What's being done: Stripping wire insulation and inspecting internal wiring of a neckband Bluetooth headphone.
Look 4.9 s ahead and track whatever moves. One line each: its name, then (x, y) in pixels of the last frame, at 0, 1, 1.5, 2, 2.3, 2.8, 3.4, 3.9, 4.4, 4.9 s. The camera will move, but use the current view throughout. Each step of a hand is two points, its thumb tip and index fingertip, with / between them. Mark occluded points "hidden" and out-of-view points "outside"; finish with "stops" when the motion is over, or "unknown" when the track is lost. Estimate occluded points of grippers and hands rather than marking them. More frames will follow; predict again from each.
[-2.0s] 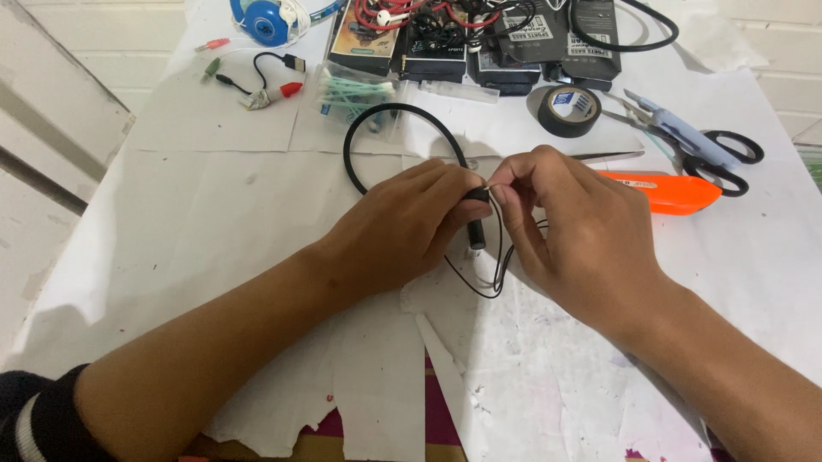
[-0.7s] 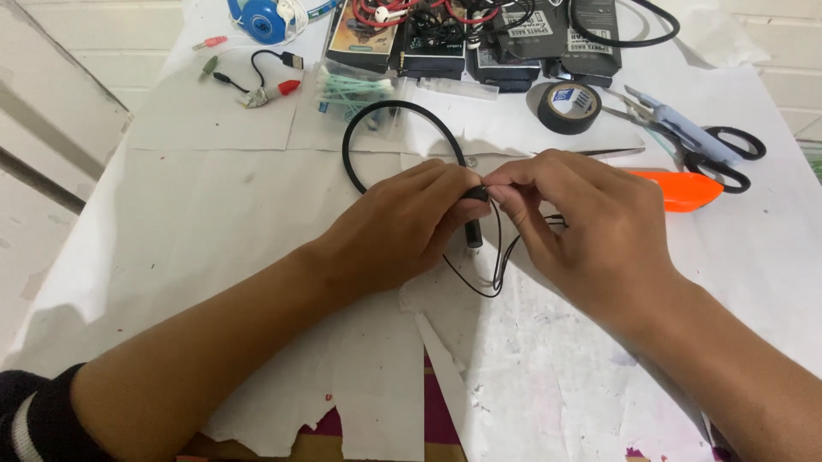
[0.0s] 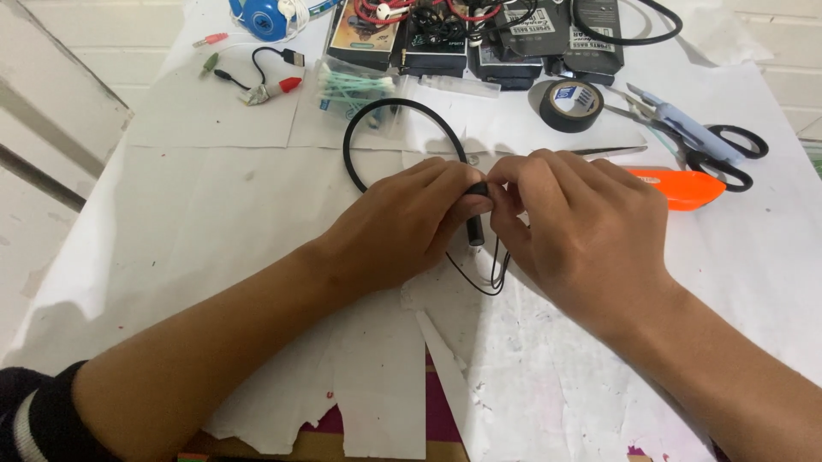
right hand: (506, 164)/(509, 184) (517, 167)/(518, 167) (517, 165)/(510, 165) (528, 164)/(507, 161) (530, 165)/(506, 160) (522, 172)/(516, 161) (527, 165)/(516, 168) (540, 159)/(513, 176) (536, 159)/(514, 175) (528, 155)/(512, 168)

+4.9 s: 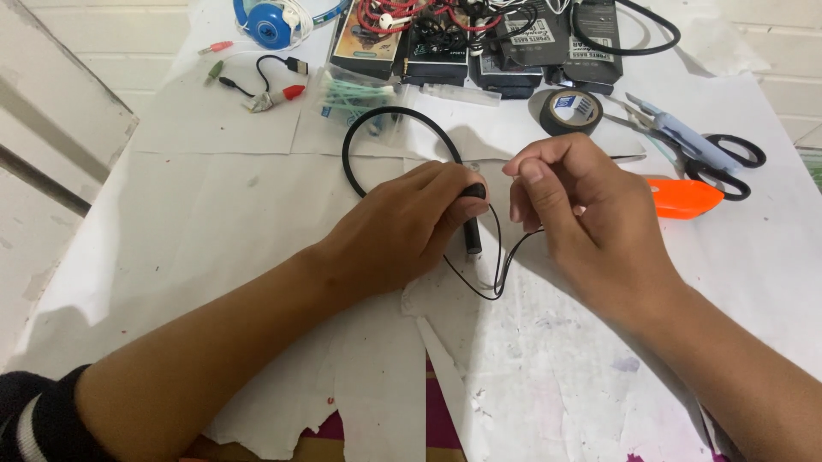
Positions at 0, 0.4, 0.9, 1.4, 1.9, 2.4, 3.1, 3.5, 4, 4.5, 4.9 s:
orange utility knife: (665, 196) (665, 196) (665, 196) (665, 196) (665, 196) (665, 196) (665, 196) (665, 196) (665, 196) (665, 196) (610, 185)
right hand: (529, 164)/(513, 177) (507, 184)/(505, 184) (494, 192)/(510, 198) (511, 194)/(501, 195) (516, 190)/(518, 193) (708, 36)/(716, 70) (769, 53)/(747, 88) (813, 48)/outside (709, 46)/(737, 90) (622, 106)/(610, 106) (539, 207)/(547, 166)

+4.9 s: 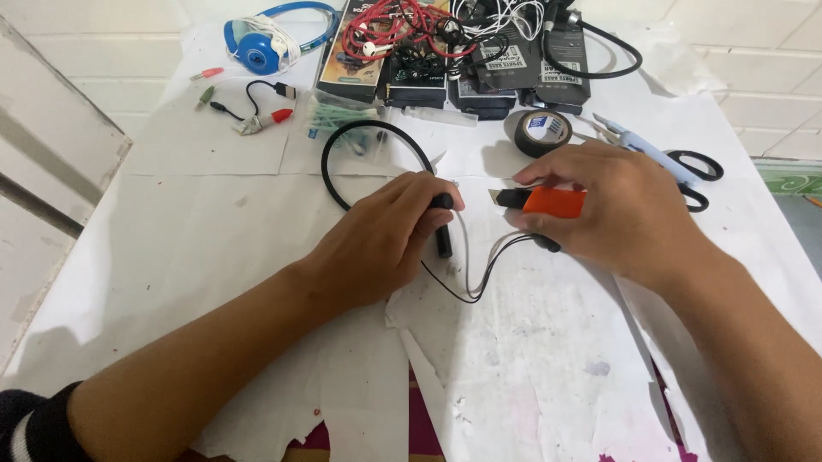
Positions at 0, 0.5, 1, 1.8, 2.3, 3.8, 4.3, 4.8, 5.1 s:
black neckband Bluetooth headphone: (442, 201) (444, 204) (452, 206) (457, 214) stops
orange utility knife: (565, 203) (557, 191) (548, 208) (545, 216) (545, 217) (541, 222) stops
left hand: (444, 214)/(457, 209) (448, 214)/(452, 214) (453, 216)/(456, 214) (466, 226)/(469, 204) (466, 226)/(467, 209) (458, 226)/(463, 212) stops
right hand: (514, 222)/(520, 183) (539, 185)/(514, 174) (509, 199)/(501, 177) (501, 204)/(507, 191) (499, 208)/(510, 200) (493, 211)/(502, 197) (487, 215)/(497, 205) stops

